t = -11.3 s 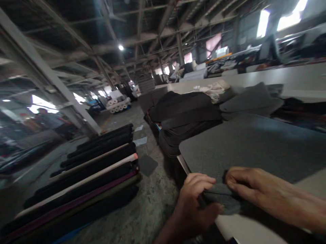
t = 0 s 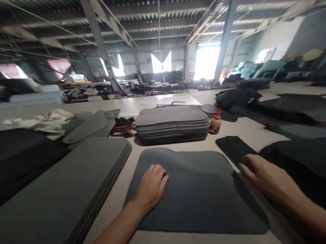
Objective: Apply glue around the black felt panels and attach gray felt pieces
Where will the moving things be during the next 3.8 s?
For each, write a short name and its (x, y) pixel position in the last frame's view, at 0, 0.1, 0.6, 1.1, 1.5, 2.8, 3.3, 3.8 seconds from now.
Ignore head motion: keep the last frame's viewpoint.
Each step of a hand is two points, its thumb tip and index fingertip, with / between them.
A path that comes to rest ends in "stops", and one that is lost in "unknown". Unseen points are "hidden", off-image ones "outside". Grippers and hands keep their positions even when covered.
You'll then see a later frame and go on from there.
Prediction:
left hand: (167, 176)/(166, 177) (166, 176)/(166, 177) (165, 176)/(166, 178) (165, 176)/(166, 178) (164, 176)/(166, 178) (167, 177)/(161, 164) stops

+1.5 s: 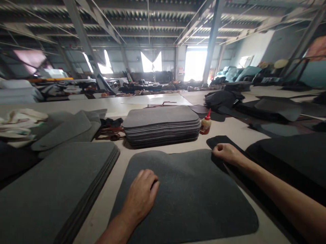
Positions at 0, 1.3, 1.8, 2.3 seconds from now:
left hand: (156, 182)/(158, 183) (159, 183)/(153, 169) stops
right hand: (214, 153)/(215, 155) (202, 170)/(206, 158) (211, 198)/(213, 173) (183, 192)/(184, 167)

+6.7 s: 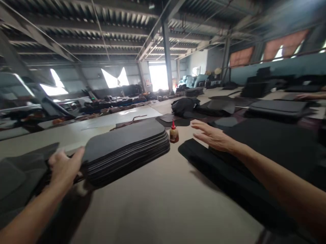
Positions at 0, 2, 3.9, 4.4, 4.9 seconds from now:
black felt panel: (270, 138) (272, 139) (270, 133) (245, 157) (194, 216)
right hand: (194, 135)/(190, 128) (282, 162)/(269, 155) (270, 152)/(266, 150) (252, 169)/(233, 155) outside

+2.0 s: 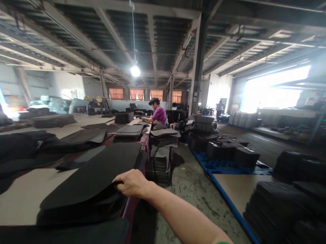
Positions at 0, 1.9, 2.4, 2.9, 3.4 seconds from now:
black felt panel: (99, 173) (101, 166) outside hidden hidden
right hand: (116, 187)/(110, 185) (111, 181)/(108, 182) outside unknown

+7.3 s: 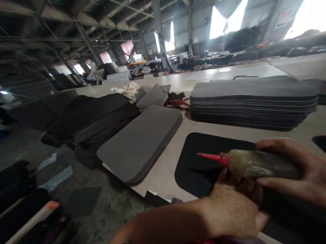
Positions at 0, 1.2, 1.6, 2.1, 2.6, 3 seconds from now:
glue bottle with red nozzle: hidden (210, 163) (202, 152) (206, 131) (210, 129) (204, 143)
left hand: (276, 215)/(263, 185) (286, 226)/(263, 186) (288, 225)/(263, 186) (288, 228)/(263, 187) (290, 229)/(263, 187) (291, 229)/(263, 188)

